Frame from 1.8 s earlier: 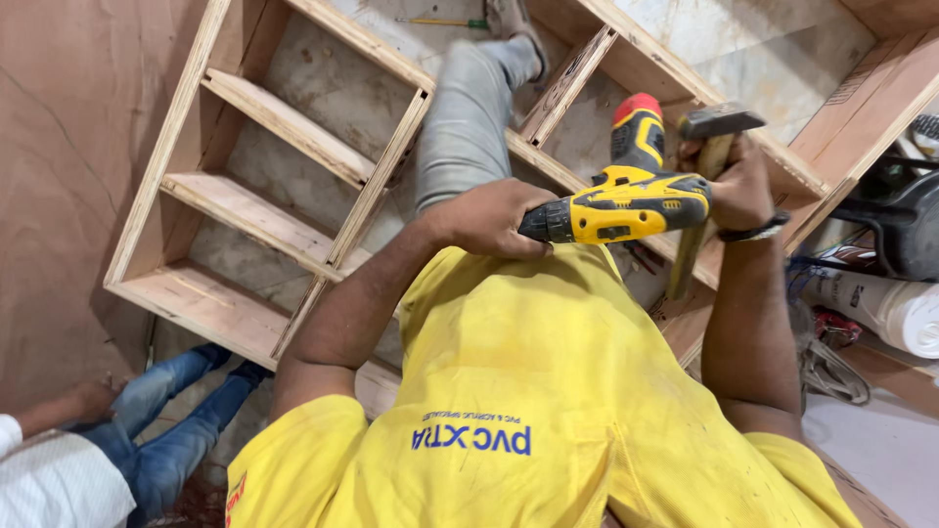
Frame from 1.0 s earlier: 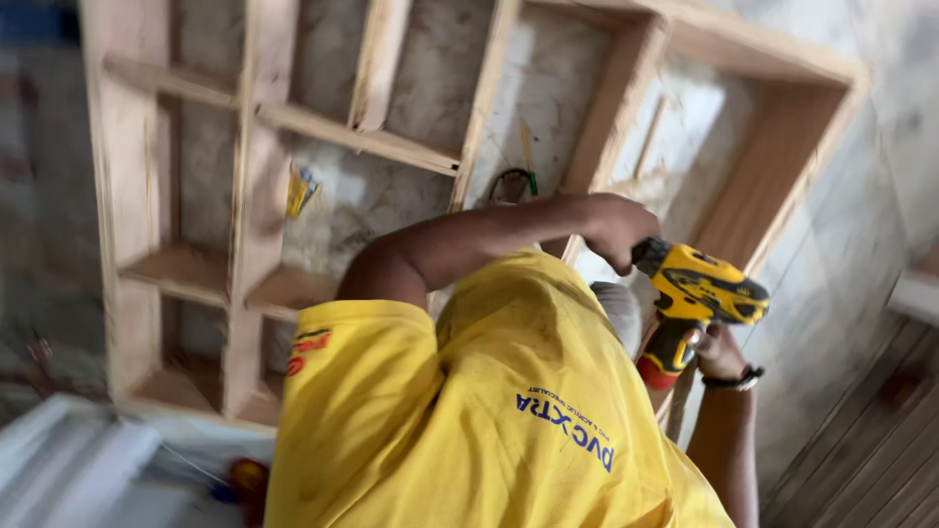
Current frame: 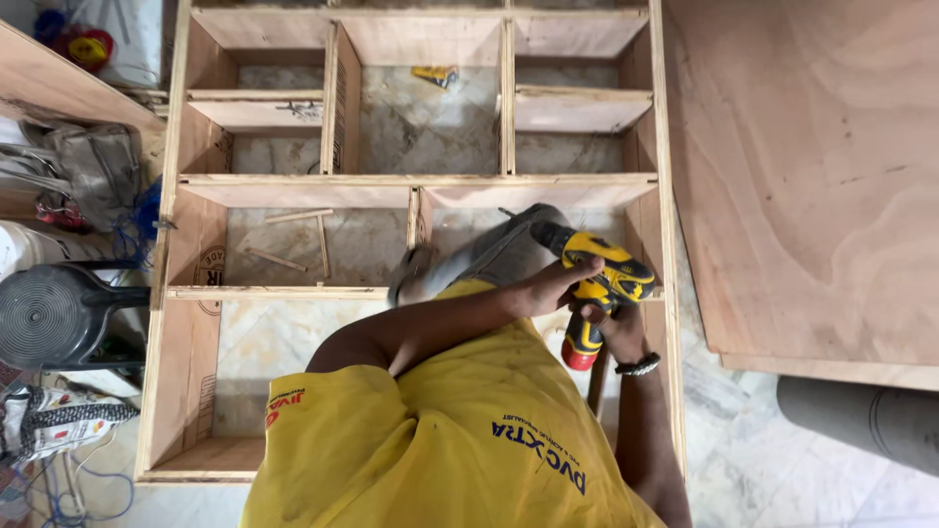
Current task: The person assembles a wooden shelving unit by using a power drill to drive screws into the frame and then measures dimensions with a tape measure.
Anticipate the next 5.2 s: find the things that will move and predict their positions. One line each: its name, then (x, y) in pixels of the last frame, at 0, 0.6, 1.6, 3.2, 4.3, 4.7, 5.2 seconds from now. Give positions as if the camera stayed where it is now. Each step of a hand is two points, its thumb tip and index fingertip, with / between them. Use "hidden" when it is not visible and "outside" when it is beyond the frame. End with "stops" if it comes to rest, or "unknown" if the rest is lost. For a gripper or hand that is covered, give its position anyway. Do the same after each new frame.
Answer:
yellow and black cordless drill: (599, 279) (540, 291) (399, 340) (453, 327) (419, 373) (439, 371) (451, 363)
wooden-handled hammer: (599, 374) (542, 362) hidden (439, 374) (434, 375) stops
left hand: (594, 261)/(618, 259) (546, 303)/(552, 280) (393, 355)/(399, 344) (427, 351)/(423, 348) (406, 331)/(404, 342) (425, 326)/(439, 329) (436, 329)/(453, 331)
right hand: (585, 308)/(589, 276) (535, 316)/(534, 293) (399, 369)/(396, 348) (440, 339)/(447, 330) (450, 343)/(431, 331) (450, 348)/(427, 351) (472, 339)/(442, 337)

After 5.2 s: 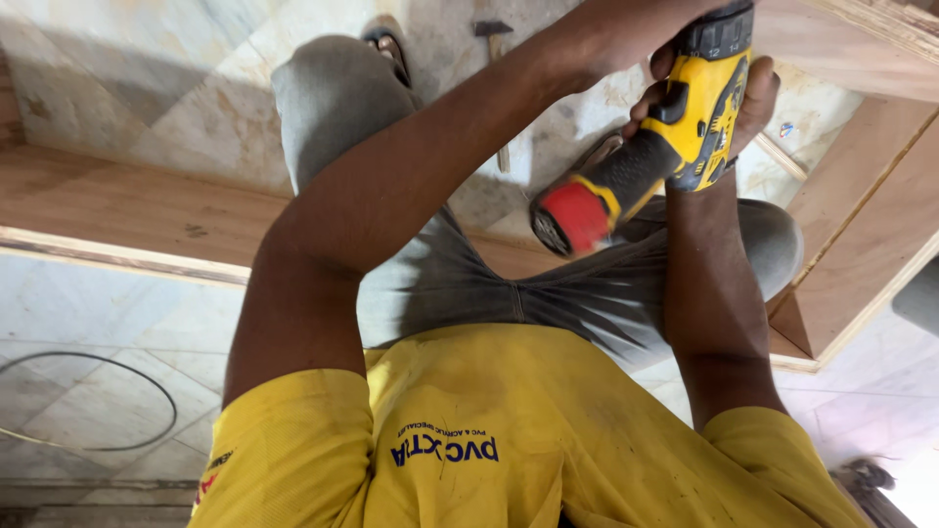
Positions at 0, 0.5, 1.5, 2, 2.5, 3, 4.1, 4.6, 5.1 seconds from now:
yellow and black cordless drill: (682, 125) (794, 83) (695, 122) (585, 190) (582, 161) (594, 204) (589, 211) (588, 160) (602, 223)
left hand: outside/(726, 31) (623, 140)/(634, 81) (585, 153)/(609, 99) (676, 135)/(662, 136) (710, 88)/(668, 122) (690, 152)/(688, 144) (686, 158)/(660, 155) (691, 122)/(667, 122) (687, 161)/(657, 160)
right hand: (779, 71)/(687, 39) (934, 87)/outside (778, 63)/(723, 49) (630, 148)/(609, 88) (602, 120)/(588, 95) (619, 187)/(610, 144) (607, 185)/(593, 165) (583, 128)/(579, 103) (637, 201)/(585, 179)

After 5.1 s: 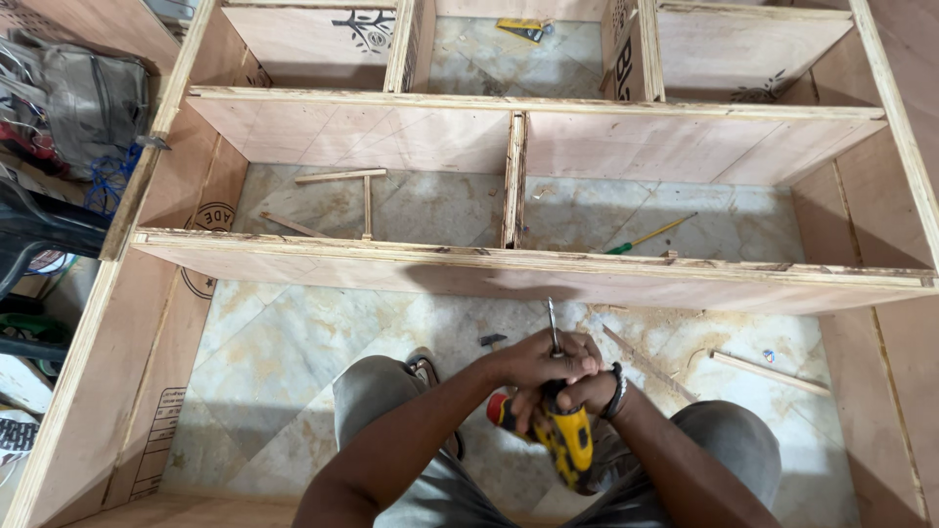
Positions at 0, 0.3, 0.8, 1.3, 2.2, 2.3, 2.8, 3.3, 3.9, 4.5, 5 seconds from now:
yellow and black cordless drill: (558, 431) (548, 415) (554, 415) (554, 426) (557, 406) (559, 408) (562, 413) (551, 416) (555, 414) (552, 405) (546, 402)
left hand: (593, 372)/(582, 379) (589, 375)/(583, 374) (590, 379)/(595, 366) (595, 380)/(583, 389) (595, 348)/(573, 362) (594, 352)/(578, 364) (591, 351)/(599, 359) (586, 358)/(588, 364) (587, 362)/(589, 373) (583, 345)/(567, 360) (584, 343)/(563, 357)
right hand: (569, 405)/(534, 401) (553, 395)/(545, 397) (555, 396)/(551, 360) (556, 414)/(547, 402) (549, 384)/(544, 368) (550, 383)/(544, 371) (570, 370)/(557, 371) (561, 380)/(545, 392) (544, 383)/(535, 378) (538, 378)/(531, 373) (535, 373)/(535, 355)

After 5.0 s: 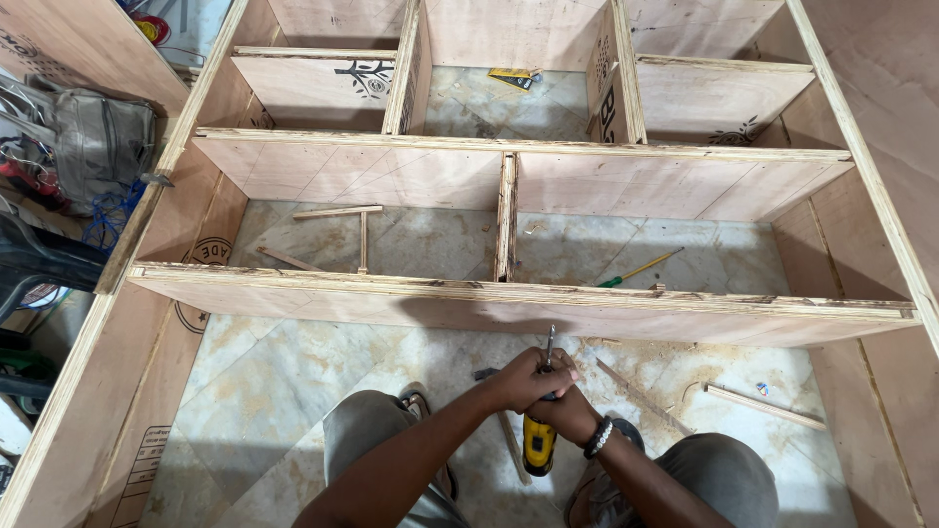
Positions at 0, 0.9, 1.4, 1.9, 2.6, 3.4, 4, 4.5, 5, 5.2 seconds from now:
yellow and black cordless drill: (538, 437) (562, 444) (554, 444) (550, 436) (547, 452) (543, 431) (504, 384) (515, 380) (519, 373) (521, 371)
left hand: (574, 376)/(555, 391) (571, 357)/(561, 379) (570, 373)/(571, 387) (569, 352)/(554, 374) (577, 383)/(557, 404) (551, 331)/(539, 363) (473, 279)/(473, 311) (487, 291)/(485, 313) (494, 291)/(497, 306) (496, 294)/(503, 306)
right hand: (527, 408)/(527, 390) (580, 408)/(533, 416) (558, 395)/(543, 420) (539, 388)/(529, 406) (534, 422)/(527, 414) (538, 417)/(521, 389) (515, 475)/(505, 345) (513, 414)/(518, 347) (511, 401)/(527, 356) (511, 398)/(534, 361)

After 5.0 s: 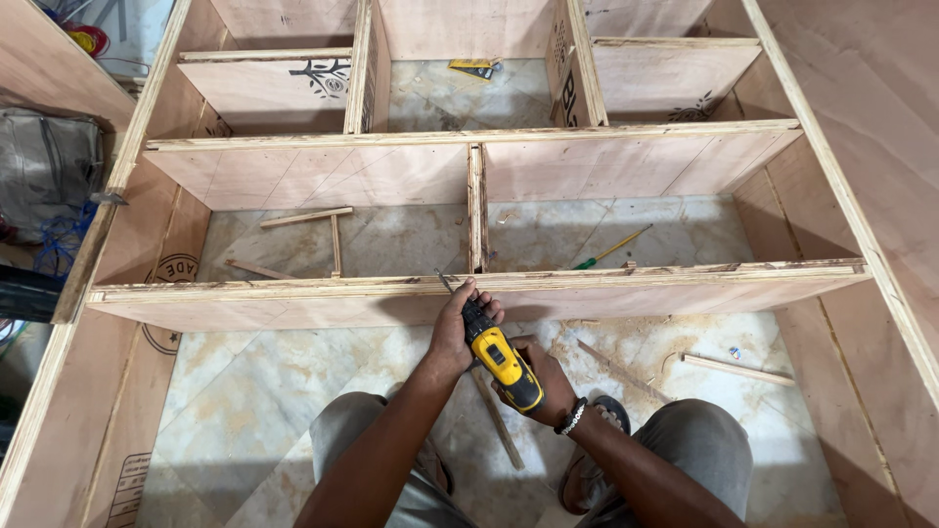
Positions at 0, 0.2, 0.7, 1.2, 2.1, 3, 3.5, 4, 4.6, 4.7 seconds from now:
yellow and black cordless drill: (500, 359) (502, 357) (537, 332) (530, 335) (535, 339) (534, 343) (527, 343) stops
left hand: (469, 281)/(473, 295) (471, 283)/(480, 294) (485, 291)/(486, 282) (485, 292)/(483, 282) (489, 294)/(486, 288) (509, 307)/(505, 293) (488, 293)/(484, 301) (489, 288)/(486, 296) (479, 285)/(475, 297) (479, 286)/(475, 298)
right hand: (494, 387)/(507, 342) (494, 384)/(513, 346) (534, 334)/(526, 322) (516, 354)/(520, 319) (523, 348)/(517, 333) (543, 335)/(518, 328) (532, 339)/(509, 335) (530, 337)/(509, 334) (520, 342)/(504, 337) (521, 342)/(507, 337)

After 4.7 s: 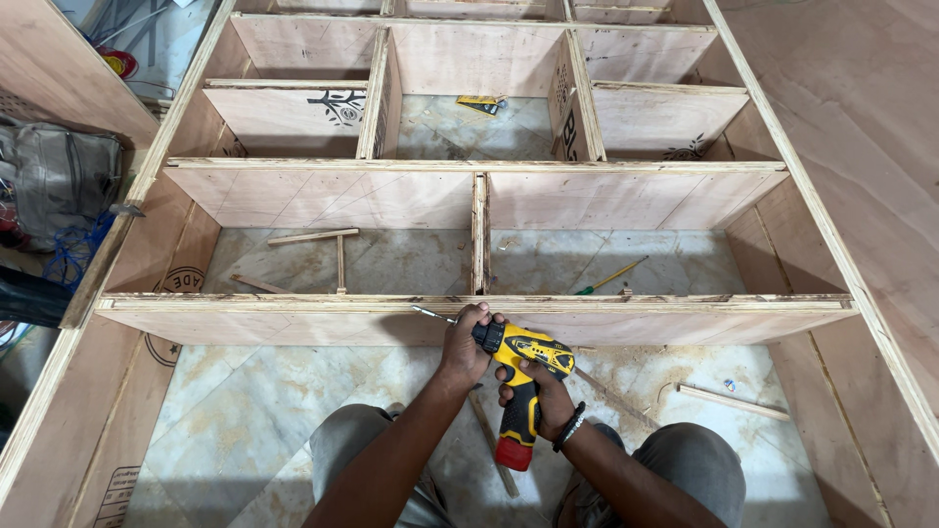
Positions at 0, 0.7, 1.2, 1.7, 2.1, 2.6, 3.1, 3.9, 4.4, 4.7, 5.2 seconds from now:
yellow and black cordless drill: (525, 362) (524, 364) (513, 368) (498, 377) (507, 368) (517, 368) (526, 395) (549, 353) (552, 369) (544, 382) (538, 406)
left hand: (482, 305)/(478, 316) (485, 305)/(482, 315) (476, 299)/(479, 314) (484, 307)/(483, 315) (503, 316)/(508, 323) (542, 377)/(537, 357) (557, 393)/(555, 371) (564, 389)/(560, 340) (560, 398)/(551, 356) (566, 401)/(562, 359) (558, 389)/(560, 380)
right hand: (521, 360)/(507, 356) (525, 361)/(509, 356) (500, 396)/(495, 365) (507, 393)/(500, 340) (511, 393)/(511, 331) (535, 362)/(532, 335) (530, 362)/(522, 346) (547, 345)/(544, 349) (564, 339)/(560, 345) (549, 350)/(546, 353) (554, 354)/(550, 363)

